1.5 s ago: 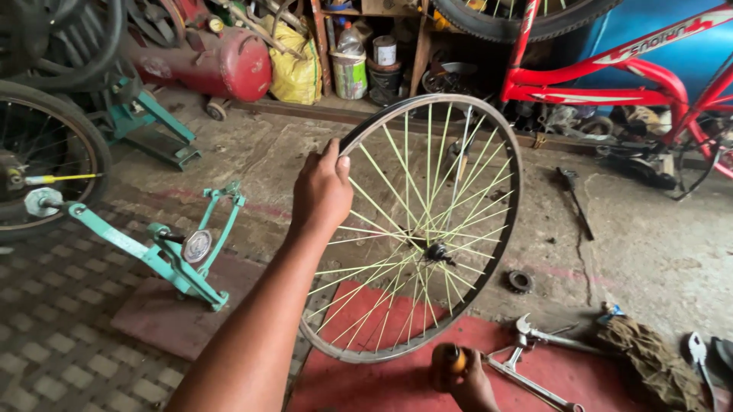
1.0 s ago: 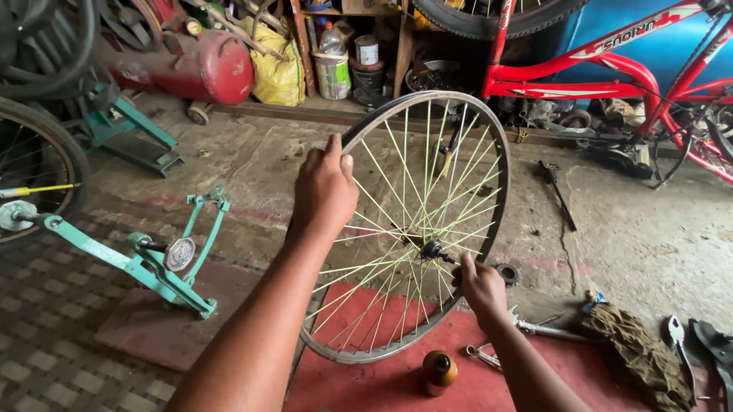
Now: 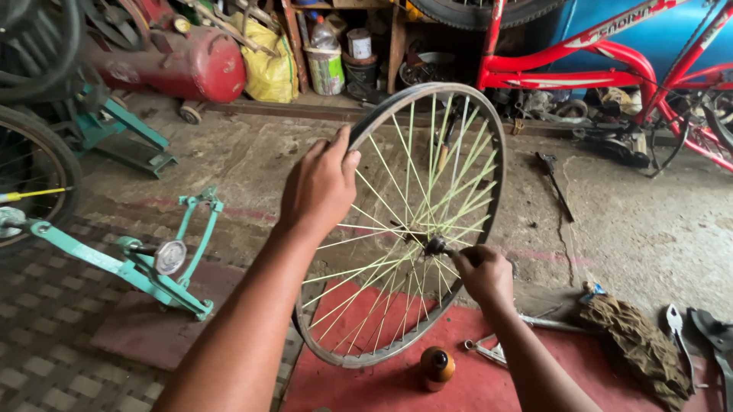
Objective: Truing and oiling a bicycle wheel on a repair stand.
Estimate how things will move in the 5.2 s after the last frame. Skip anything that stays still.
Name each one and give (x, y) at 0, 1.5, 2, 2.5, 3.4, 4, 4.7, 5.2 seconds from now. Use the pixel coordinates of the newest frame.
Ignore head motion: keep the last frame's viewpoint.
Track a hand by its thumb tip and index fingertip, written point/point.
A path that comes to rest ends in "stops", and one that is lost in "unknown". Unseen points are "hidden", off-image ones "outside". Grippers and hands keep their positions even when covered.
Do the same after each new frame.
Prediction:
bicycle wheel with pale green spokes: (403, 227) (395, 186) (416, 113) (430, 181) (384, 165) (385, 170) (391, 179) (395, 164)
freewheel sprocket: hidden (536, 123) (550, 134) (488, 169) (517, 122) (438, 179) (436, 175) (449, 180)
left hand: (351, 153)/(342, 127) (360, 114)/(333, 108) (229, 119)/(227, 113) (281, 132)/(253, 105) (416, 201)/(383, 186) (416, 209)/(384, 194) (430, 221)/(393, 197) (427, 220)/(398, 199)
right hand: (458, 253)/(463, 255) (549, 121)/(538, 129) (571, 135)/(538, 120) (504, 162)/(482, 159) (546, 107)/(515, 122) (464, 163)/(449, 149) (459, 171)/(453, 160) (472, 169)/(463, 156)

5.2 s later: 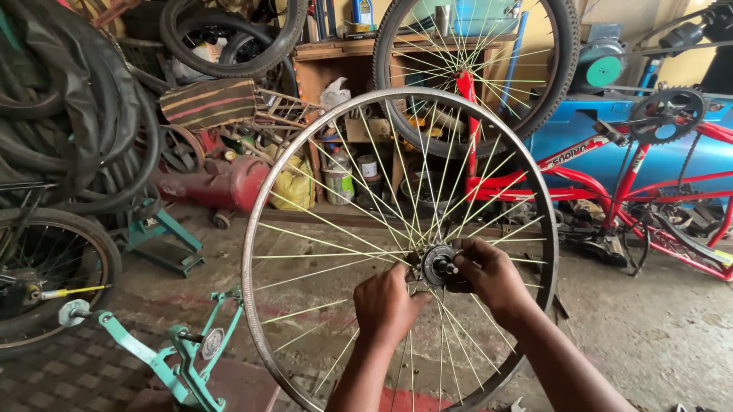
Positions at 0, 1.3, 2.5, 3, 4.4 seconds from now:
bicycle wheel with pale green spokes: (401, 254) (396, 241) (397, 239) (401, 238) (391, 232)
freewheel sprocket: (441, 265) (440, 246) (442, 245) (445, 251) (441, 256)
left hand: (427, 297)/(404, 281) (434, 278)/(408, 257) (436, 276)/(412, 263) (435, 277)/(414, 265) (430, 279)/(410, 263)
right hand: (457, 257)/(450, 248) (448, 287)/(469, 217) (444, 266)/(480, 202) (439, 272)/(443, 220) (433, 258)/(442, 222)

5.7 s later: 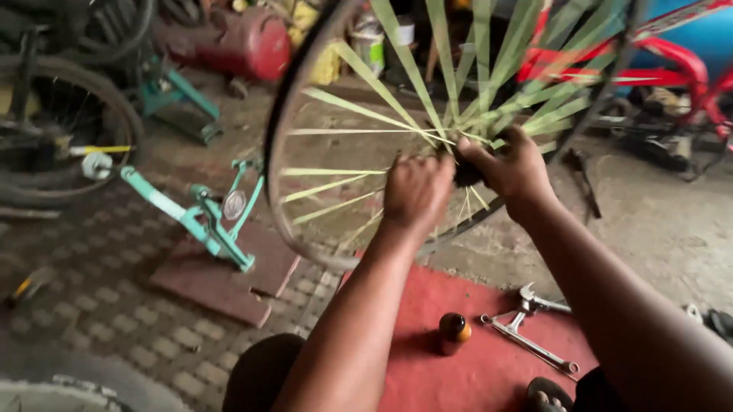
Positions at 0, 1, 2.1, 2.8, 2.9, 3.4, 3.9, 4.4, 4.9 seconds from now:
bicycle wheel with pale green spokes: (441, 120) (456, 154) (453, 158) (447, 148) (454, 142) (461, 158) (454, 172) (510, 147) (444, 191)
small amber oil bottle: (454, 333) (454, 333) (451, 333) (481, 293) (526, 251) outside outside hidden hidden
freewheel sprocket: (467, 167) (465, 180) (474, 172) (478, 161) (479, 160) (481, 153) (473, 153) (472, 179) (470, 209)
left hand: (440, 171)/(440, 169) (429, 140)/(401, 141) (434, 138)/(414, 141) (454, 129)/(427, 121) (461, 128)/(432, 120) (464, 115)/(457, 132) (467, 136)/(456, 140) (488, 184)/(484, 137) (380, 217)/(370, 209)
right hand: (457, 145)/(482, 136) (458, 172)/(474, 169) (453, 316)/(447, 302) (490, 288)/(503, 278) (539, 238)/(546, 234) outside outside (565, 125)/(574, 114) (500, 128)/(540, 81)

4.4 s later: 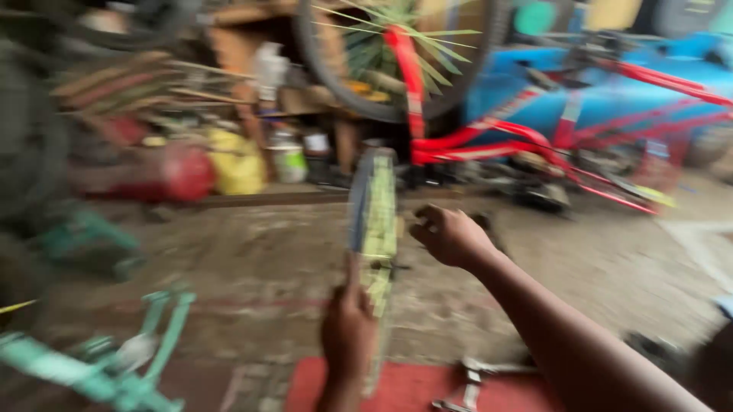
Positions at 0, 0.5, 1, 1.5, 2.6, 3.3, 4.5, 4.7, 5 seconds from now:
bicycle wheel with pale green spokes: (374, 257) (323, 317) (304, 324) (290, 322) (275, 320) (279, 313) (283, 327) (280, 320) (257, 287)
freewheel sprocket: (351, 293) (353, 330) (325, 352) (289, 359) (252, 339) hidden hidden hidden (284, 291)
left hand: (365, 296)/(349, 253) (258, 368)/(246, 361) (267, 281)/(278, 260) (210, 282)/(202, 268) (237, 256)/(202, 221) (291, 288)/(294, 274) (317, 284)/(247, 257) (293, 280)/(246, 251) (197, 298)/(171, 298)
right hand: (413, 228)/(420, 215) (362, 242)/(382, 196) (350, 252)/(341, 220) (398, 290)/(399, 266) (364, 370)/(336, 310) (343, 364)/(327, 296) (345, 379)/(330, 321) (359, 356)/(344, 316) (379, 303)/(373, 272)

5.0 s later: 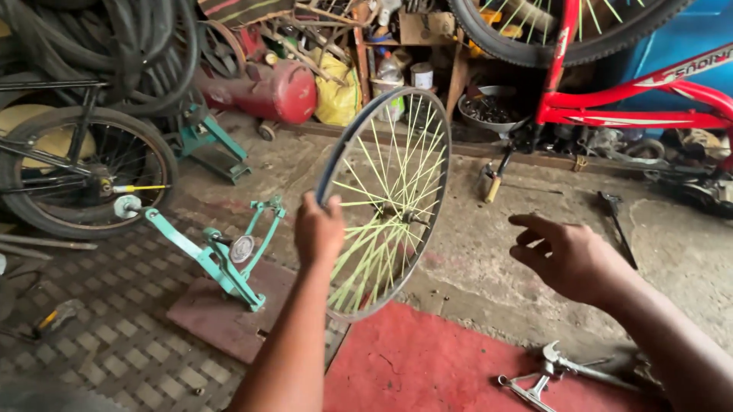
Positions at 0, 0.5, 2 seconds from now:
bicycle wheel with pale green spokes: (386, 206) (491, 194) (385, 228)
left hand: (336, 201)/(317, 195) (466, 249)/(465, 206) (357, 210)/(343, 199)
right hand: (509, 253)/(510, 220) (561, 215)/(580, 197) (437, 151)/(436, 163)

